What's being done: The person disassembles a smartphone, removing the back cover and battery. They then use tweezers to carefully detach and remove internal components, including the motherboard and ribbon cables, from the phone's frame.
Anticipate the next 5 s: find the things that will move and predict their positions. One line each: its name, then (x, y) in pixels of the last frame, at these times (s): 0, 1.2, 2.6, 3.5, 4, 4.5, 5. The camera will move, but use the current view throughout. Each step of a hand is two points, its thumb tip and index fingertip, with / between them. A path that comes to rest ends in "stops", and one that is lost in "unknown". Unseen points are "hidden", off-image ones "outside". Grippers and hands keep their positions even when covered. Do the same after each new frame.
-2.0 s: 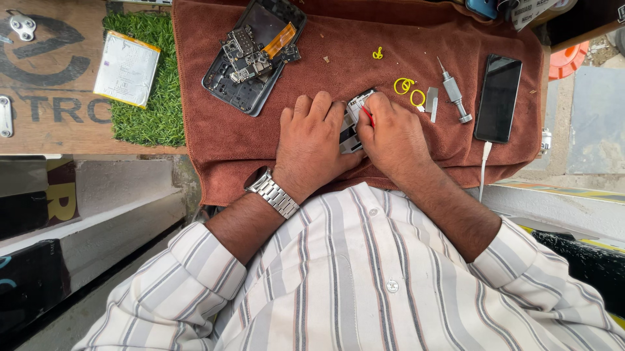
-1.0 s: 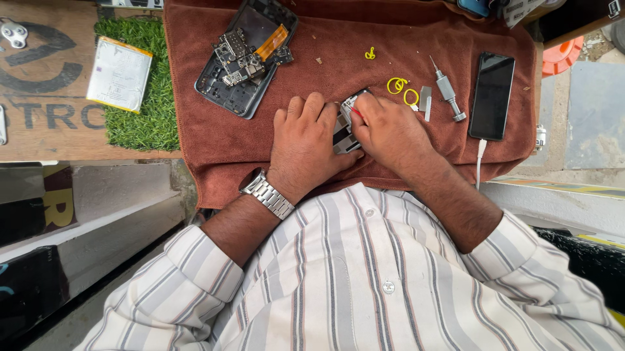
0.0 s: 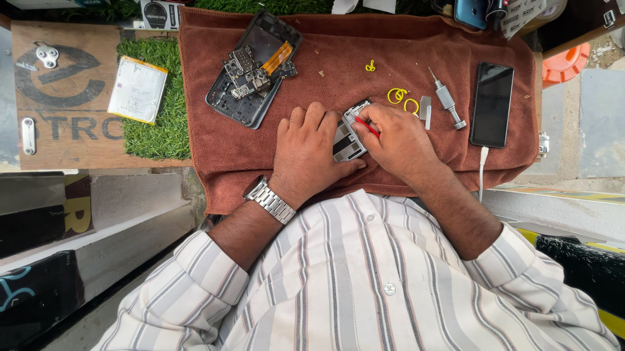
smartphone inner frame: (344, 141) (343, 113) (340, 121) (376, 183) stops
red tweezers: (368, 127) (437, 97) (426, 143) (444, 227) (429, 226) (427, 230) (420, 227)
left hand: (359, 168)/(336, 121) (356, 123)/(327, 55) (336, 133)/(342, 70) (372, 202)/(408, 126) (366, 201)/(403, 125) (365, 204)/(407, 128) (363, 200)/(402, 129)
right hand: (356, 126)/(362, 124) (426, 99)/(415, 88) (405, 137)/(415, 123) (403, 203)/(427, 195) (391, 203)/(414, 198) (391, 207)/(414, 201) (388, 200)/(405, 196)

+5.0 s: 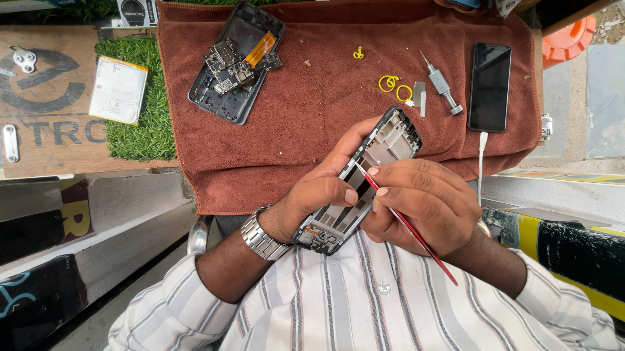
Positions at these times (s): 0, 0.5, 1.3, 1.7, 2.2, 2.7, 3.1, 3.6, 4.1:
smartphone inner frame: (357, 181) (358, 182) (359, 177) (364, 178) (362, 179) (365, 175) (364, 181) stops
red tweezers: (405, 222) (406, 225) (442, 206) (418, 204) (413, 202) (411, 204) (403, 203) (410, 206) (419, 199)
left hand: (347, 197)/(388, 120) (346, 197)/(389, 122) (353, 189)/(390, 119) (374, 196)/(389, 116) (371, 197)/(380, 113) (375, 188)/(386, 119) (352, 158)/(382, 119) (359, 169)/(395, 129) (366, 201)/(400, 140)
right hand: (373, 196)/(389, 191) (375, 197)/(391, 192) (402, 177)/(410, 173) (379, 167)/(389, 159) (376, 166)/(385, 156) (377, 167)/(390, 159) (379, 167)/(388, 164) (386, 165)/(397, 163) (400, 156)/(414, 156)

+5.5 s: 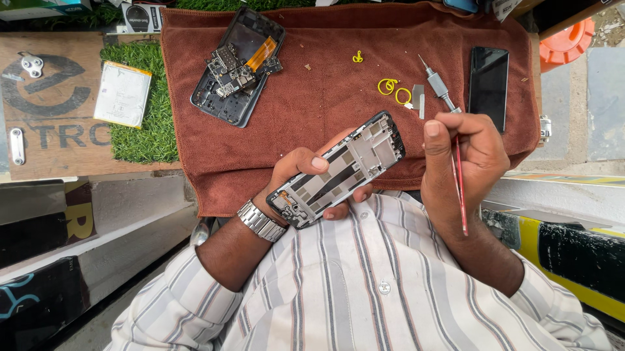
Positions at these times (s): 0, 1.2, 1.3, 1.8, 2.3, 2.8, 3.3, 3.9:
smartphone inner frame: (337, 171) (340, 184) (341, 184) (342, 180) (321, 139) (333, 148) (337, 149) (338, 149)
red tweezers: (459, 175) (408, 192) (409, 192) (424, 196) (453, 190) (424, 197) (406, 189) (405, 191)
left hand: (318, 164)/(374, 130) (339, 166)/(386, 144) (340, 166)/(387, 146) (338, 163)/(385, 146) (318, 132)/(319, 91) (373, 184)/(303, 75) (376, 184)/(312, 79) (368, 182)/(316, 77)
right hand: (434, 121)/(438, 127) (369, 156)/(374, 139) (369, 154)/(375, 141) (390, 158)/(402, 148) (436, 137)/(435, 131) (391, 170)/(399, 159) (367, 170)/(383, 155) (370, 173)/(383, 159)

